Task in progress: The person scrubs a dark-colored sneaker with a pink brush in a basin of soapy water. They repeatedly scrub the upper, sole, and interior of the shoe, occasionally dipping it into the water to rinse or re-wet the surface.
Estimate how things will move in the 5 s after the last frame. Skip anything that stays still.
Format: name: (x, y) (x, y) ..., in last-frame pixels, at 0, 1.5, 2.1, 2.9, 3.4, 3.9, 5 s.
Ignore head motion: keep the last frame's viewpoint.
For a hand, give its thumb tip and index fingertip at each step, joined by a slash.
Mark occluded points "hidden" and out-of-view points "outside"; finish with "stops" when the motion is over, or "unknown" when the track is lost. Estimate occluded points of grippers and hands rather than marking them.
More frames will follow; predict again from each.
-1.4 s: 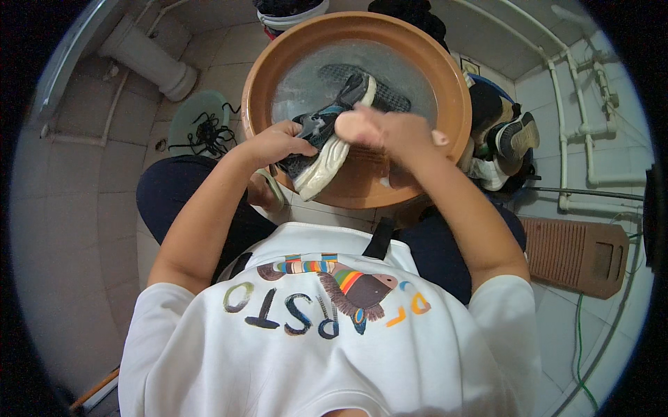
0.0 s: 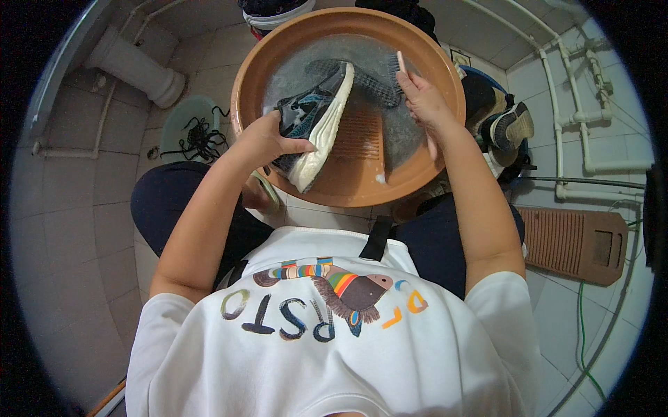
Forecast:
dark sneaker with white sole: (313, 123) (340, 122) (343, 124) (335, 129) (343, 122) (332, 136) (300, 133)
pink scrub brush: (414, 99) (410, 102) (419, 105) (404, 111) (427, 107) (396, 117) (404, 104)
left hand: (307, 150)/(286, 129) (331, 147)/(341, 112) (329, 148)/(341, 116) (329, 146)/(338, 116) (330, 144)/(338, 115) (330, 150)/(336, 122) (278, 130)/(265, 112)
right hand: (397, 74)/(400, 73) (376, 101)/(372, 77) (384, 106)/(372, 84) (366, 119)/(352, 93) (385, 102)/(379, 82) (354, 127)/(338, 100) (367, 107)/(358, 79)

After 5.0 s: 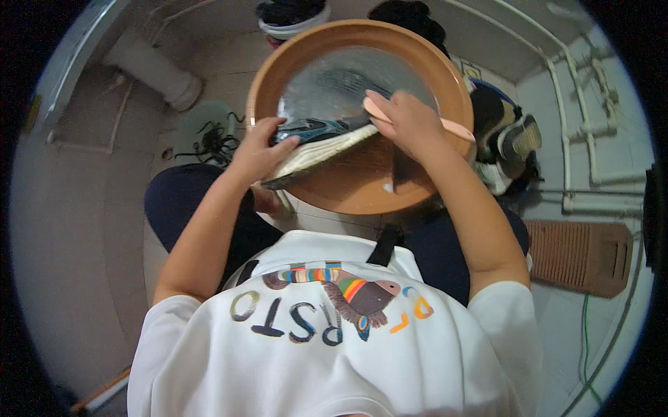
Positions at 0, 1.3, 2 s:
pink scrub brush: (415, 118) (401, 99) (400, 100)
left hand: (296, 140)/(283, 121) (316, 147)/(301, 136) (317, 147)/(302, 137)
right hand: (380, 120)/(372, 93) (388, 108)/(389, 78) (390, 108)/(391, 77)

